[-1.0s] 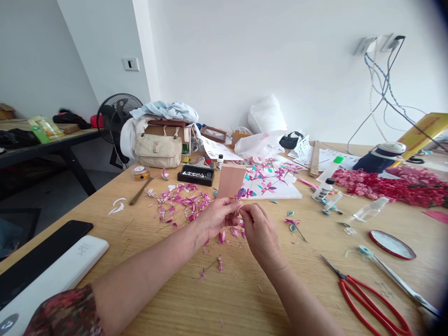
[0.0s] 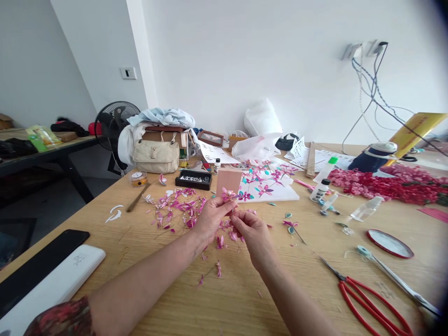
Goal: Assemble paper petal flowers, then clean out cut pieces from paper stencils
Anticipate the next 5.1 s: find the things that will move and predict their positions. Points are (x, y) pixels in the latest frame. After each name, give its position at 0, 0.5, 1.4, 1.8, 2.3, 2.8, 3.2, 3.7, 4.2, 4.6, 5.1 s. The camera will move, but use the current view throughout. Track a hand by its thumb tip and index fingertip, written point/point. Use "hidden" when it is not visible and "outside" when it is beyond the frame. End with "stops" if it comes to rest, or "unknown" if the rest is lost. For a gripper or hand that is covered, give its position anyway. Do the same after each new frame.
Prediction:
pink and purple petal flower: (228, 197) (229, 197) (225, 193) (233, 199) (243, 212) (251, 210) (250, 211) (252, 213) (246, 219) (243, 219) (242, 220)
left hand: (238, 201)/(238, 206) (240, 204)/(239, 206) (234, 199)/(234, 199) (238, 206)/(238, 207) (238, 214)/(239, 219) (243, 217)/(242, 213) (243, 216)/(244, 221) (242, 217)/(244, 221) (238, 199)/(239, 207) (241, 200)/(235, 212) (245, 209)/(238, 209)
right hand: (230, 214)/(232, 221) (234, 214)/(234, 220) (231, 217)/(233, 223) (238, 211)/(239, 208) (239, 213)/(242, 212) (245, 211)/(248, 210) (240, 213)/(243, 213) (239, 214)/(242, 215) (244, 218)/(242, 224) (241, 219)/(236, 221) (241, 220)/(239, 227)

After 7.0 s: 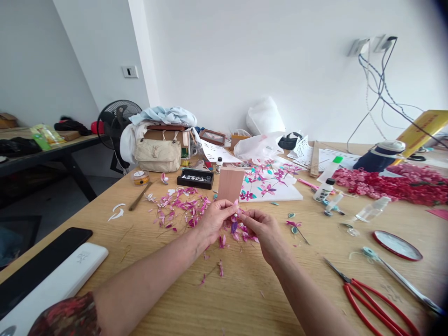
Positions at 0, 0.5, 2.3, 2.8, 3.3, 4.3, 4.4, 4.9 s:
pink and purple petal flower: (235, 215) (235, 216) (247, 148) (237, 161) (239, 152) (240, 152) (241, 150) (241, 160)
right hand: (237, 213)/(242, 222) (239, 214)/(244, 223) (243, 154)/(246, 155) (235, 161)/(236, 163) (234, 158)/(239, 159) (235, 156)/(239, 154) (236, 158)/(239, 155) (239, 170)/(240, 167)

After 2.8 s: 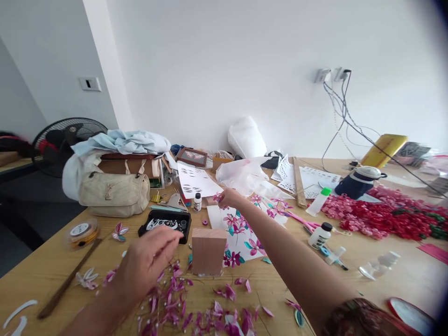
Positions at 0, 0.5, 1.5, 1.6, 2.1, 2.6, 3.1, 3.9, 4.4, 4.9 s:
pink and purple petal flower: (218, 198) (219, 189) (220, 190) (222, 189) (223, 200) (224, 201) (222, 201) (222, 204) stops
left hand: (176, 247)/(184, 242) (209, 206)/(210, 206) (216, 204)/(218, 208) (215, 209)/(216, 213) (217, 218)/(221, 218) (216, 221)/(224, 221) stops
right hand: (216, 199)/(217, 200) (214, 196)/(219, 197) (214, 196)/(219, 193) (216, 199)/(220, 195) (221, 213)/(221, 209) (224, 214)/(224, 212) stops

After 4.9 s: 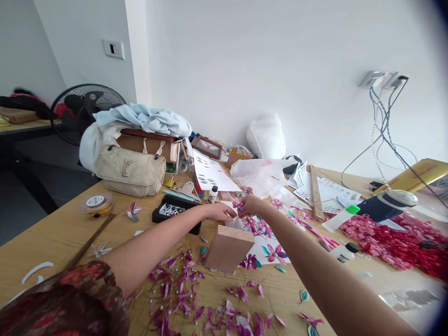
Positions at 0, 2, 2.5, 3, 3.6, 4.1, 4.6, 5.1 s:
right hand: (237, 212)/(239, 212) outside/(292, 323) outside outside outside unknown

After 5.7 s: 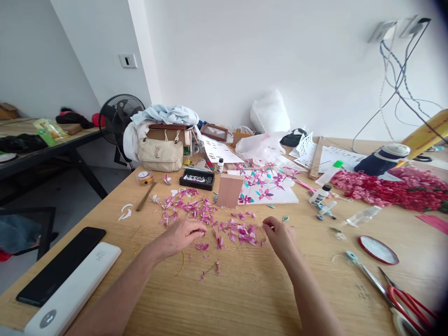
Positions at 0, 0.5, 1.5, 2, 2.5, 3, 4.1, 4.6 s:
left hand: (204, 233)/(210, 235) (210, 239)/(215, 244) (213, 235)/(219, 235) (247, 228)/(247, 233) (246, 228)/(247, 232) (245, 231)/(245, 236) (243, 227)/(241, 235) (205, 221)/(210, 220)
right hand: (266, 224)/(262, 226) (247, 224)/(238, 219) (251, 222)/(251, 227) (250, 228)/(249, 231) (250, 227)/(251, 230) (244, 231)/(247, 235) (245, 225)/(248, 232) (253, 228)/(251, 232)

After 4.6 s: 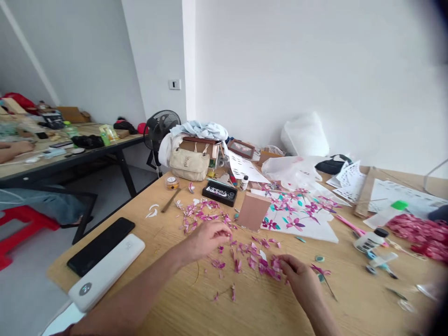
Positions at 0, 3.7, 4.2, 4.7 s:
left hand: (227, 238)/(231, 237) (122, 170)/(128, 168) (162, 155)/(168, 154) (188, 133)/(194, 120)

